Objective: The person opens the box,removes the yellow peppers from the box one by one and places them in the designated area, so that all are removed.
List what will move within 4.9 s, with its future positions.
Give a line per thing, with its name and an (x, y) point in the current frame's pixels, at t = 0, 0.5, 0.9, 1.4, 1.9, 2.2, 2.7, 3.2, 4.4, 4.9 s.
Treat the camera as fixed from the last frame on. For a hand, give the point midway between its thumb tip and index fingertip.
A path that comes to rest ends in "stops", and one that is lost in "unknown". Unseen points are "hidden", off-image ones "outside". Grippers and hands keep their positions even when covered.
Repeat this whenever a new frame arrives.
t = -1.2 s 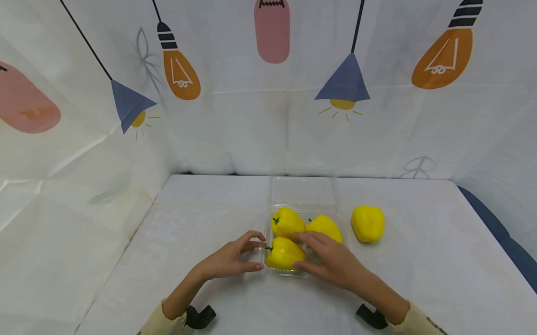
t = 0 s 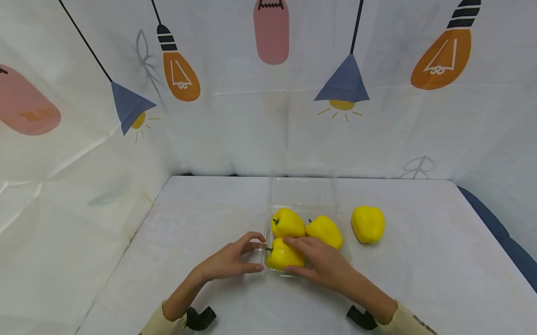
yellow bell pepper: (286, 255) (286, 255) (286, 254) (286, 255) (286, 254) (286, 254) (286, 252) (286, 252) (294, 249) (309, 241)
right hand: (285, 260) (285, 260) (285, 260) (285, 260) (285, 260) (285, 260) (286, 260) (288, 258) (298, 251) (314, 246)

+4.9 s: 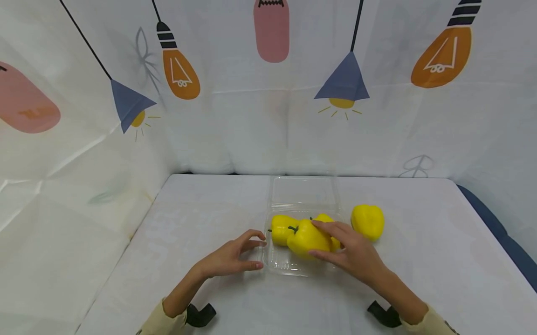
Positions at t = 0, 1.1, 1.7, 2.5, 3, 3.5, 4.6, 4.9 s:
yellow bell pepper: (309, 239) (343, 223) (360, 217) (381, 211) (395, 206) (403, 205) (403, 220) (401, 222)
right hand: (314, 243) (350, 227) (370, 219) (392, 209) (408, 203) (416, 203) (415, 218) (413, 219)

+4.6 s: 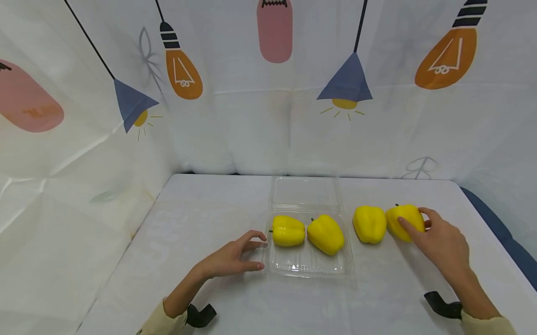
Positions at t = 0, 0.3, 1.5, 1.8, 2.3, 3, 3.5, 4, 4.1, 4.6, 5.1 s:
right hand: (417, 220) (415, 222) (414, 216) (406, 216) (393, 217) (370, 221) (358, 223) (348, 227) (347, 228) (338, 233) (332, 237)

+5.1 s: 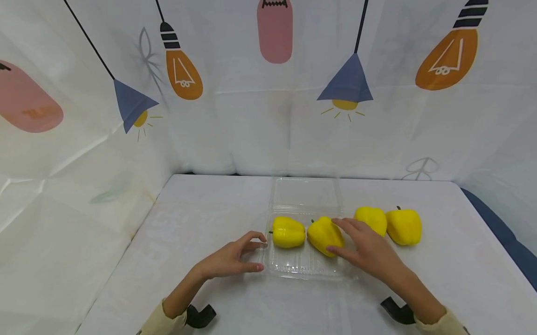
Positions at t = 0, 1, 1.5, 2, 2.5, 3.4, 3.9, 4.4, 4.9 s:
yellow bell pepper: (326, 237) (326, 238) (324, 238) (327, 237) (330, 234) (342, 227) (349, 229) (357, 230) (362, 234)
right hand: (332, 238) (329, 240) (328, 241) (330, 240) (335, 236) (350, 231) (357, 233) (365, 235) (371, 239)

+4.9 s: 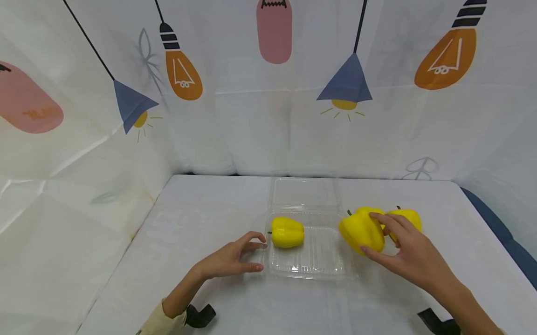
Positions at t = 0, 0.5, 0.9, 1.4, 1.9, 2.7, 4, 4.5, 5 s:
yellow bell pepper: (362, 234) (364, 238) (369, 243) (374, 247) (379, 251) (380, 259) (381, 263) stops
right hand: (371, 238) (373, 243) (377, 246) (383, 248) (385, 251) (386, 262) (387, 264) (389, 264) (386, 255)

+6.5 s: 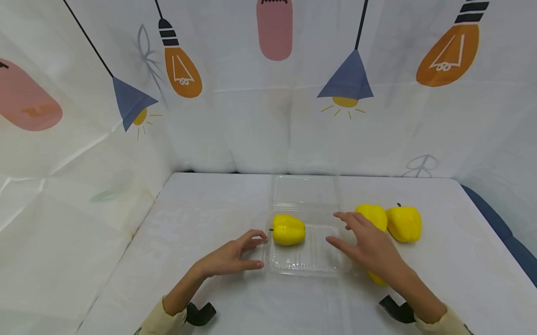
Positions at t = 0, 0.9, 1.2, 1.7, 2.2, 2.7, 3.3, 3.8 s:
right hand: (334, 230) (310, 229) (305, 229) (297, 229) (293, 230) (287, 232) stops

